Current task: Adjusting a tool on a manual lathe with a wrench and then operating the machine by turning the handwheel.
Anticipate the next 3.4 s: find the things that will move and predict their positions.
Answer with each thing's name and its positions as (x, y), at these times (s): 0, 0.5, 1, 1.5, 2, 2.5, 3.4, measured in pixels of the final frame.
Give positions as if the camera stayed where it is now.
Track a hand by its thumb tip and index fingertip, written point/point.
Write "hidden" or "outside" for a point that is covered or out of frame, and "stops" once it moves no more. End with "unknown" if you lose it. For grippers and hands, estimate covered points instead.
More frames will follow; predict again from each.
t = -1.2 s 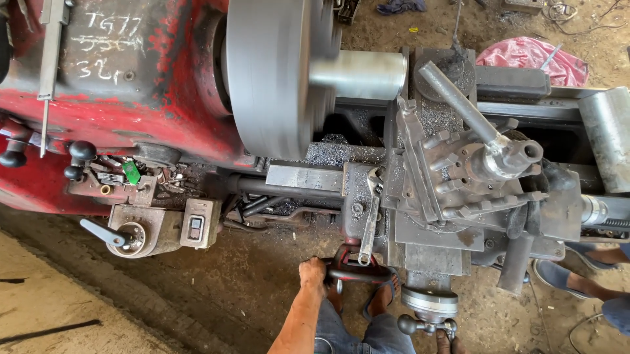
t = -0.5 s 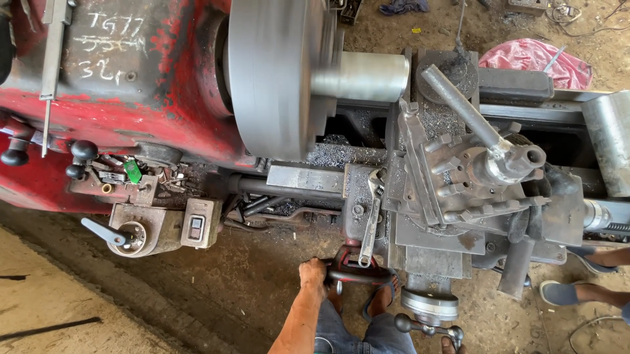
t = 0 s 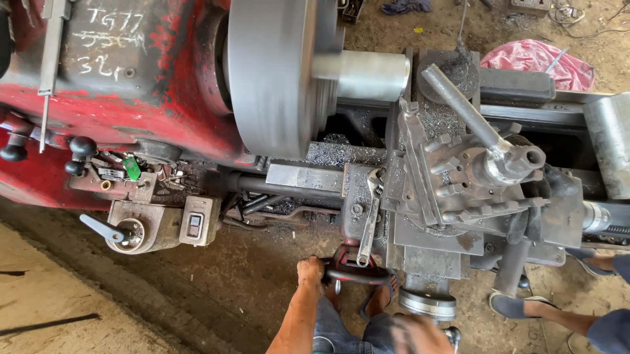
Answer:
left hand: (323, 278)/(317, 276) (321, 286)/(316, 272) (317, 269)/(315, 268) (322, 282)/(315, 272) (326, 280)/(318, 271) (324, 272)/(326, 271) (328, 290)/(327, 276)
right hand: (391, 330)/(390, 315) (359, 301)/(343, 266) (354, 290)/(339, 265) (344, 281)/(335, 265) (343, 281)/(335, 265) (340, 279)/(334, 265) (347, 289)/(335, 265)

